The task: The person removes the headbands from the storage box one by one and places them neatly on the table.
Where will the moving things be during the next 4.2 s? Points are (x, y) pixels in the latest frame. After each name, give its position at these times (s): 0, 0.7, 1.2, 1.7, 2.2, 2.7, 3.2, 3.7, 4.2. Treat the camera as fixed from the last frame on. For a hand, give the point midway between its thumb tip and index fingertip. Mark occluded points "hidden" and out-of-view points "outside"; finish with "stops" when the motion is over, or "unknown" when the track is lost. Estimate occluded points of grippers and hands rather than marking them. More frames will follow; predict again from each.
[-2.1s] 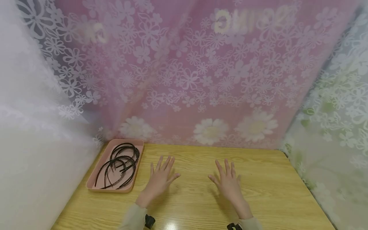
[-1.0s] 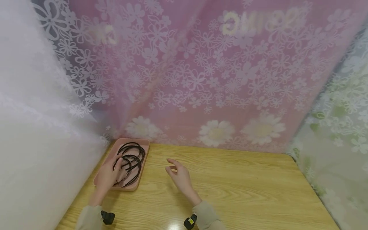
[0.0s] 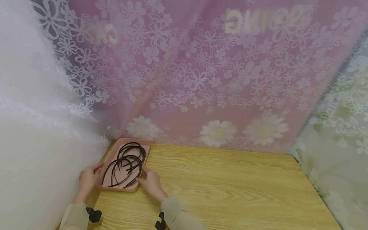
pink plastic storage tray: (124, 164) (125, 164) (130, 164) (135, 164) (139, 165) (142, 165) (145, 166) (150, 167) (154, 167)
black toothed headband: (128, 169) (130, 169) (135, 169) (140, 169) (144, 170) (147, 171) (150, 171) (155, 173) (158, 173)
black toothed headband: (132, 157) (134, 156) (138, 156) (143, 157) (146, 158) (150, 158) (152, 159) (157, 159) (160, 160)
left hand: (106, 165) (108, 166) (113, 167) (119, 167) (123, 167) (126, 168) (129, 168) (134, 169) (138, 169)
right hand: (145, 170) (146, 172) (151, 172) (157, 172) (162, 173) (165, 174) (168, 175) (173, 175) (178, 176)

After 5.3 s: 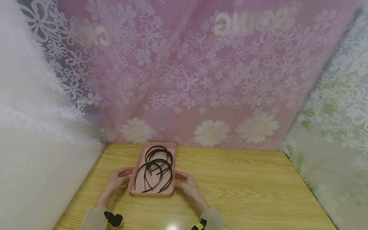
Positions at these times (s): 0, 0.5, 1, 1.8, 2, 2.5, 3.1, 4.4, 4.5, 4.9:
pink plastic storage tray: (154, 169) (156, 169) (161, 169) (166, 169) (168, 168) (173, 169) (175, 169) (184, 170) (185, 170) (188, 170)
black toothed headband: (158, 174) (160, 175) (165, 175) (170, 174) (172, 174) (177, 175) (179, 175) (188, 175) (189, 175) (191, 176)
black toothed headband: (160, 161) (162, 161) (166, 161) (171, 161) (172, 161) (177, 161) (179, 161) (188, 162) (189, 162) (191, 163)
left hand: (137, 171) (140, 171) (144, 171) (150, 171) (151, 171) (157, 171) (158, 171) (168, 171) (169, 171) (171, 172)
right hand: (178, 177) (179, 177) (184, 177) (190, 177) (191, 177) (197, 177) (199, 178) (208, 178) (209, 179) (211, 178)

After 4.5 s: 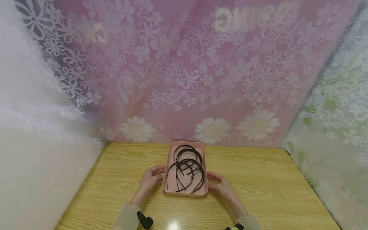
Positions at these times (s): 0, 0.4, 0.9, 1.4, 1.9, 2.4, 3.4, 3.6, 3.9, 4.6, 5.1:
pink plastic storage tray: (186, 168) (189, 169) (189, 169) (189, 169) (189, 169) (189, 171) (189, 174) (189, 176) (190, 178) (189, 184) (189, 184)
black toothed headband: (190, 174) (192, 174) (193, 174) (193, 174) (193, 175) (193, 177) (194, 181) (194, 183) (194, 185) (194, 190) (194, 190)
black toothed headband: (190, 160) (191, 161) (192, 161) (192, 161) (192, 161) (192, 163) (192, 166) (192, 168) (192, 170) (192, 174) (193, 174)
left hand: (169, 170) (172, 170) (172, 170) (173, 167) (173, 167) (172, 169) (172, 174) (172, 175) (172, 177) (172, 183) (172, 181)
right hand: (210, 177) (212, 177) (213, 174) (212, 167) (212, 168) (213, 170) (213, 174) (214, 175) (214, 177) (215, 183) (215, 183)

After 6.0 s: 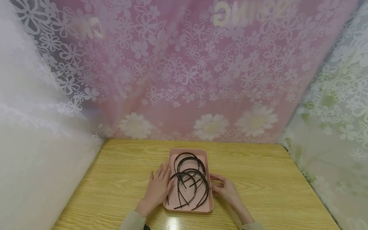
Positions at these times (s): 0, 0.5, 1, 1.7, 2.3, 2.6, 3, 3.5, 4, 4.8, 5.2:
black toothed headband: (193, 186) (193, 186) (193, 186) (193, 186) (195, 184) (200, 179) (207, 174) (217, 169) (225, 166) (227, 162) (225, 159)
right hand: (213, 179) (209, 165) (201, 169) (203, 174) (205, 170) (210, 164) (216, 160) (226, 155) (233, 151) (229, 147) (227, 144)

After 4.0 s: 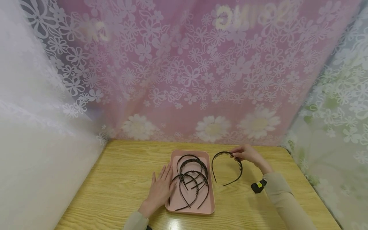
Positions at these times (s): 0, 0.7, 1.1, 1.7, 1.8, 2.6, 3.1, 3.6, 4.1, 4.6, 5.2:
black toothed headband: (227, 168) (229, 164) (227, 160) (224, 161) stops
right hand: (235, 153) (231, 149) (229, 146) (228, 148) (227, 148) (234, 143) (228, 149) (216, 155) (205, 158) (201, 160) (201, 164)

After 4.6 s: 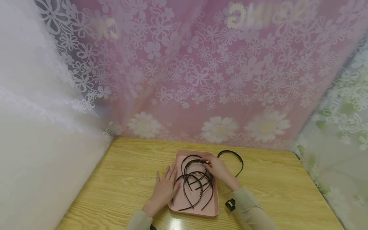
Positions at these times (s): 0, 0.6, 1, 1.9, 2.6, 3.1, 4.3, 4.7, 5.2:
black toothed headband: (198, 173) (197, 174) (197, 180) (198, 182) (205, 175) (211, 173) (247, 167) (256, 167) (267, 169)
right hand: (206, 161) (206, 165) (206, 169) (210, 172) (217, 163) (224, 160) (260, 156) (269, 157) (280, 158)

